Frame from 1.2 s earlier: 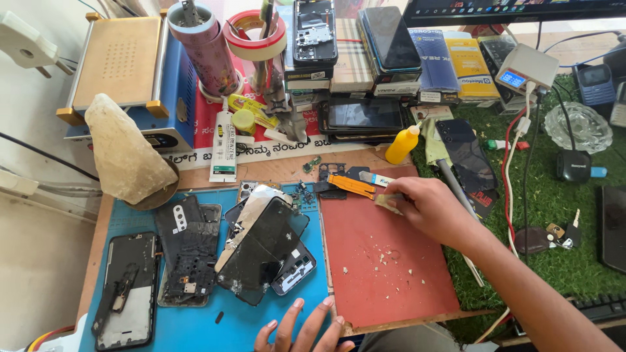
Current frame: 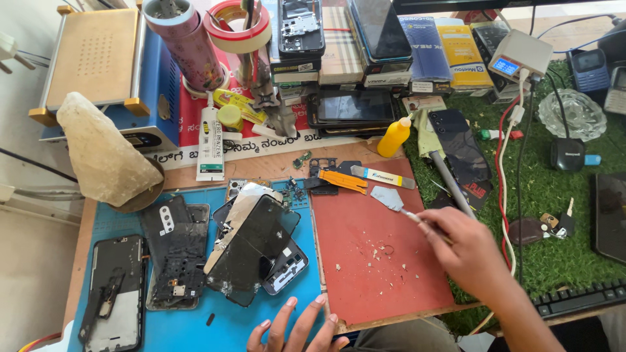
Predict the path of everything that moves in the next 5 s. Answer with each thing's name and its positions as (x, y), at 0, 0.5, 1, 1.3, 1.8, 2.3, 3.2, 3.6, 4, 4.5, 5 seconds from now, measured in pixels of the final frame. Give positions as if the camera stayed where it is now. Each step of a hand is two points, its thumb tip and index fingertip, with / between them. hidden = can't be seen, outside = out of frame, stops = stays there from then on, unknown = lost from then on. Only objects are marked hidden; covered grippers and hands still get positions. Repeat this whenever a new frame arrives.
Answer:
slim metal craft knife: (421, 222) (398, 228) (374, 320) (370, 333) (362, 332) (368, 328) (446, 242) (444, 243) (434, 241) (434, 251) (444, 262)
left hand: (342, 334)/(327, 317) (343, 335)/(327, 317) (388, 318)/(386, 311) (377, 329)/(381, 328) (374, 334)/(377, 335) (384, 336)/(388, 324) (346, 326)/(324, 299) stops
right hand: (427, 230)/(421, 216) (403, 235)/(401, 224) (386, 326)/(394, 318) (384, 332)/(371, 325) (375, 330)/(360, 321) (388, 339)/(374, 323) (453, 254)/(453, 245) (451, 255)/(452, 247) (443, 255)/(444, 248) (444, 266)/(445, 256) (457, 278)/(454, 267)

